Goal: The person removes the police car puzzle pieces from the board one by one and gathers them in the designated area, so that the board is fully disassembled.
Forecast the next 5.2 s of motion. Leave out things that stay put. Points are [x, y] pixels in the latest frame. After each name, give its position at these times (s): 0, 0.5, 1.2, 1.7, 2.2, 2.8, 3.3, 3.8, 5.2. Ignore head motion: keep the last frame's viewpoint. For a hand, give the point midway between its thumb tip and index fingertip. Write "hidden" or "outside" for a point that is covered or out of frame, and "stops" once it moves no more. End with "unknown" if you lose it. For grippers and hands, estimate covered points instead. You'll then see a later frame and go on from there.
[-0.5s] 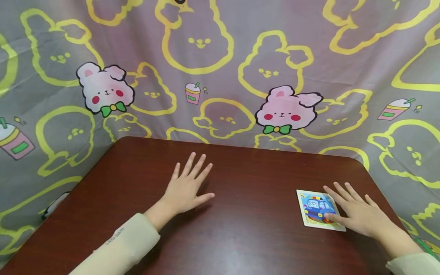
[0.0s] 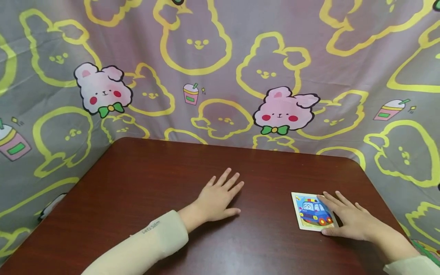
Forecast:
police car puzzle board: [314, 212] [306, 212] [286, 212] [275, 211] [261, 210] [241, 212] [232, 215] stops
blue and yellow corner puzzle piece: [300, 200] [300, 200] [300, 200] [300, 200] [300, 200] [300, 200] [300, 200] [300, 200] [225, 201]
left hand: [243, 197] [271, 209] [276, 217] [266, 215] [250, 212] [229, 214] [219, 217] [217, 213] [217, 213]
right hand: [318, 213] [310, 215] [289, 213] [279, 212] [269, 213] [252, 215] [244, 214] [235, 206] [224, 205]

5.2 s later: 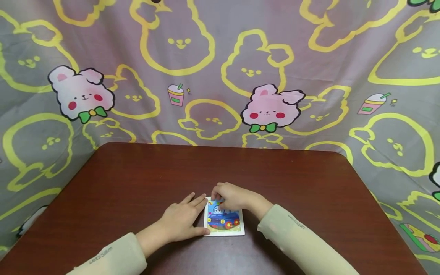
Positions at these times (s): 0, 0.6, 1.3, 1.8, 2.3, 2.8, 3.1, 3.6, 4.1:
blue and yellow corner puzzle piece: [214, 204] [213, 204] [213, 203] [212, 203] [219, 203] [236, 200] [246, 198] [256, 195] [257, 193]
right hand: [215, 206] [215, 206] [214, 203] [212, 201] [219, 199] [234, 197] [244, 194] [255, 191] [257, 189]

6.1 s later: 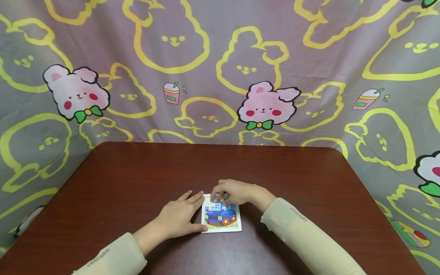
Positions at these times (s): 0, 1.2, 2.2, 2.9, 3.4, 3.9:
puzzle piece with siren lights: [220, 200] [219, 199] [220, 200] [217, 201] [224, 200] [235, 198]
right hand: [216, 205] [215, 206] [217, 203] [214, 203] [221, 200] [234, 197]

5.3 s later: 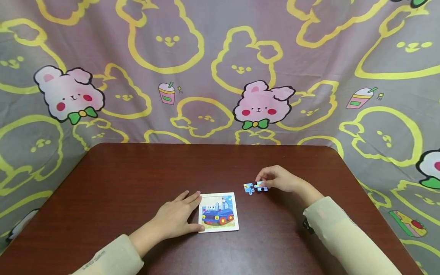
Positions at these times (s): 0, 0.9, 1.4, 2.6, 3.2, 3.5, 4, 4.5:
right hand: [259, 184] [262, 181] [248, 184] [224, 206] [225, 207] [225, 206] [224, 200] [223, 199]

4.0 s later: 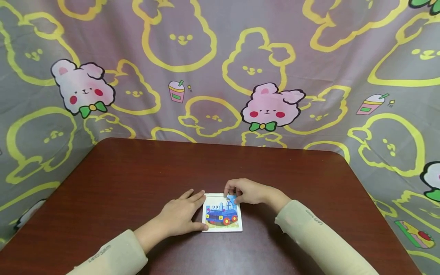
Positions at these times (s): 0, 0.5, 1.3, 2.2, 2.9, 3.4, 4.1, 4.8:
sky-blue corner puzzle piece: [232, 199] [231, 198] [238, 196] [260, 192] [282, 191] [286, 192] stops
right hand: [228, 201] [227, 200] [233, 195] [257, 190] [278, 188] [283, 189] [286, 188] [256, 188]

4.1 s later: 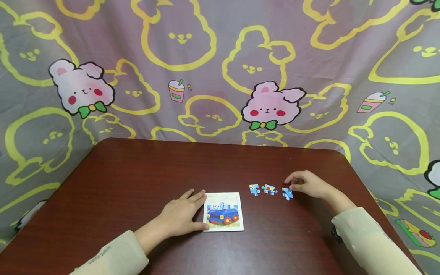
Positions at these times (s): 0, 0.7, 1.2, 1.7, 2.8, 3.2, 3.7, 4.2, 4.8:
right hand: [287, 187] [257, 187] [224, 196] [215, 209] [216, 211] [216, 210] [213, 214] [213, 209] [213, 209]

